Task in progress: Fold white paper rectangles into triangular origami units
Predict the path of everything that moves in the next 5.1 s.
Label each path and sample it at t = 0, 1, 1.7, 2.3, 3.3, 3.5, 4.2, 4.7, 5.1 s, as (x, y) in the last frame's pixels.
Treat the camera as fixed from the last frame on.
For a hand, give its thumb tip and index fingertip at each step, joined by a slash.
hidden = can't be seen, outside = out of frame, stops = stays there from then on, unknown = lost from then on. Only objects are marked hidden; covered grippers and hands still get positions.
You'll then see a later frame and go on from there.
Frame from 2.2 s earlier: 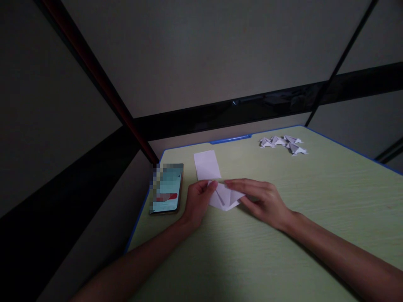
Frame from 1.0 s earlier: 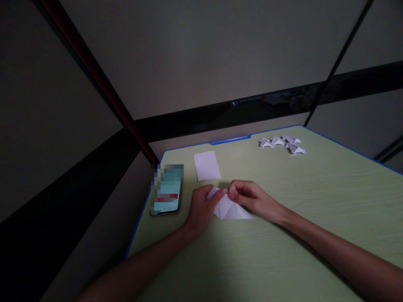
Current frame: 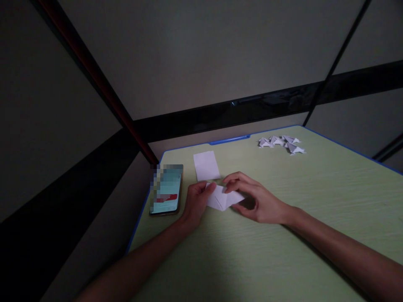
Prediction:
partly folded white paper: (223, 197) (226, 200) (231, 201) (230, 202) (227, 205) stops
left hand: (217, 183)/(215, 194) (219, 185)/(216, 200) (228, 194)/(230, 204) (226, 192)/(232, 201) (224, 190)/(231, 198) (224, 191)/(231, 197) (223, 191)/(231, 194) (221, 191)/(227, 192) (224, 188)/(229, 197)
right hand: (237, 205)/(225, 195) (231, 188)/(225, 194) (235, 191)/(226, 192) (232, 191)/(228, 193) (231, 195)/(228, 197) (233, 195)/(228, 198) (229, 196)/(227, 198) stops

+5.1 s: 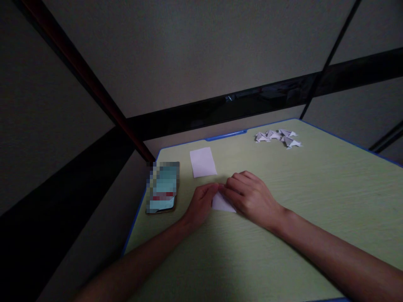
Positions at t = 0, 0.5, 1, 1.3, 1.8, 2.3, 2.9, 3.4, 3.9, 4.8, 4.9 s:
partly folded white paper: (222, 202) (218, 196) (223, 198) (224, 198) (226, 198) (223, 187) (223, 188) (228, 195) (220, 188) (224, 192) (225, 193)
left hand: (220, 185)/(225, 193) (210, 181)/(217, 191) (213, 186)/(219, 196) (213, 187)/(221, 197) (215, 185)/(218, 200) (217, 182)/(215, 194) (218, 182)/(219, 195) (224, 188)/(225, 202) (217, 179)/(221, 189) (219, 182)/(222, 192) (221, 183)/(224, 195)
right hand: (223, 191)/(224, 194) (226, 182)/(225, 183) (224, 193)/(227, 193) (223, 193)/(228, 194) (225, 189)/(232, 193) (223, 193)/(225, 170) (224, 192)/(219, 178) (233, 185)/(226, 186) (225, 189)/(217, 178) (228, 177)/(229, 188) (227, 180)/(231, 191)

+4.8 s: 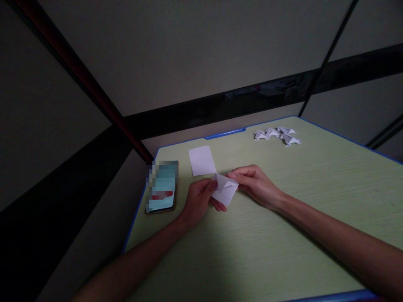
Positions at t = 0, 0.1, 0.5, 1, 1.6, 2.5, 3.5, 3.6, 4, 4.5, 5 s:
partly folded white paper: (225, 190) (226, 191) (227, 197) (227, 198) (218, 184) (221, 187) (222, 190) (223, 191) (223, 191) (222, 194) (218, 195)
left hand: (219, 180)/(223, 190) (221, 181)/(224, 193) (227, 192)/(226, 197) (225, 187)/(224, 199) (211, 177)/(218, 187) (218, 187)/(223, 176) (220, 190)/(226, 185) (221, 190)/(227, 186) (220, 192)/(223, 189) (216, 184)/(219, 187) (218, 184)/(213, 179)
right hand: (228, 175)/(229, 185) (227, 178)/(231, 188) (223, 187)/(234, 194) (223, 188)/(234, 198) (220, 184)/(223, 184) (226, 177)/(227, 181) (224, 177)/(227, 187) (224, 177)/(229, 187) (223, 182)/(227, 188) (223, 186)/(225, 189) (222, 190)/(222, 192)

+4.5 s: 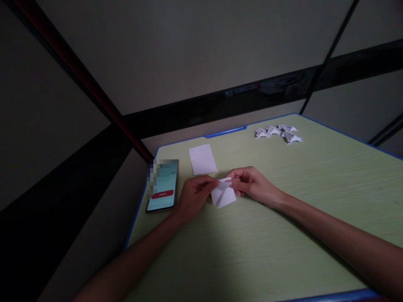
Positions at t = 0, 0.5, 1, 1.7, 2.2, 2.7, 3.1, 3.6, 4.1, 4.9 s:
partly folded white paper: (223, 193) (220, 194) (222, 196) (222, 184) (219, 178) (213, 181) (218, 186) (220, 191) stops
left hand: (217, 183)/(221, 186) (219, 183)/(214, 178) (217, 181)/(217, 171) (218, 178)/(221, 185) (204, 168)/(214, 178) (214, 176)/(213, 183) (221, 182)/(220, 186) (223, 186)/(222, 193) (224, 185)/(225, 193) (228, 189)/(230, 194)
right hand: (224, 185)/(227, 188) (223, 189)/(223, 191) (221, 190)/(232, 194) (225, 179)/(233, 184) (222, 178)/(231, 182) (221, 189)/(224, 186) (229, 188)/(219, 180) (227, 190)/(225, 192) (223, 183)/(225, 185) (225, 181)/(228, 186)

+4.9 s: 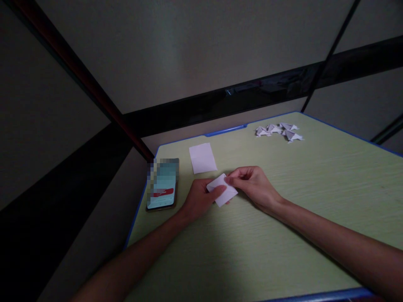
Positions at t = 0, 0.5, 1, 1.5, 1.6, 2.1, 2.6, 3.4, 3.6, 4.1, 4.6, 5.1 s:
partly folded white paper: (222, 190) (221, 188) (220, 189) (222, 191) (223, 194) (216, 184) (222, 195) (223, 186) (220, 183) stops
left hand: (228, 188)/(229, 193) (224, 185)/(226, 194) (225, 185)/(226, 193) (228, 188)/(223, 196) (229, 192)/(223, 198) (221, 183)/(220, 181) (227, 196)/(225, 198) (226, 188)/(225, 185) (224, 184)/(222, 178) (222, 183)/(222, 177) (224, 184)/(225, 181) (223, 186)/(225, 181)
right hand: (225, 180)/(227, 185) (222, 177)/(228, 184) (220, 180)/(226, 188) (222, 180)/(231, 189) (221, 180)/(231, 190) (223, 184)/(229, 189) (222, 187)/(225, 183) (227, 174)/(229, 179) (225, 181)/(230, 173) (226, 179)/(228, 181) (225, 184)/(224, 186) (225, 188)/(224, 193)

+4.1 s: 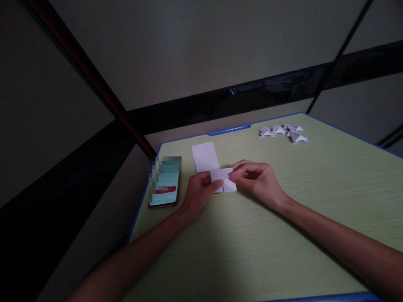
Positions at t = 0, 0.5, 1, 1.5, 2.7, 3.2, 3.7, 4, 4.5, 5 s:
partly folded white paper: (224, 180) (221, 180) (221, 181) (217, 180) (221, 181) (219, 178) (214, 178) (217, 180) (220, 179) (222, 179)
left hand: (226, 182)/(226, 176) (227, 183)/(228, 180) (227, 185)/(228, 180) (226, 180)/(226, 179) (225, 182)/(224, 186) (228, 180)/(226, 181) (224, 178)/(222, 178) (226, 181)/(225, 181) (226, 179)/(228, 180) (225, 176)/(226, 184)
right hand: (230, 178)/(232, 180) (229, 183)/(228, 184) (229, 187)/(227, 192) (230, 188)/(227, 187) (228, 183)/(227, 180) (230, 180)/(231, 182) (226, 177)/(230, 180) (223, 180)/(229, 187) (227, 179)/(235, 185) (225, 180)/(234, 187)

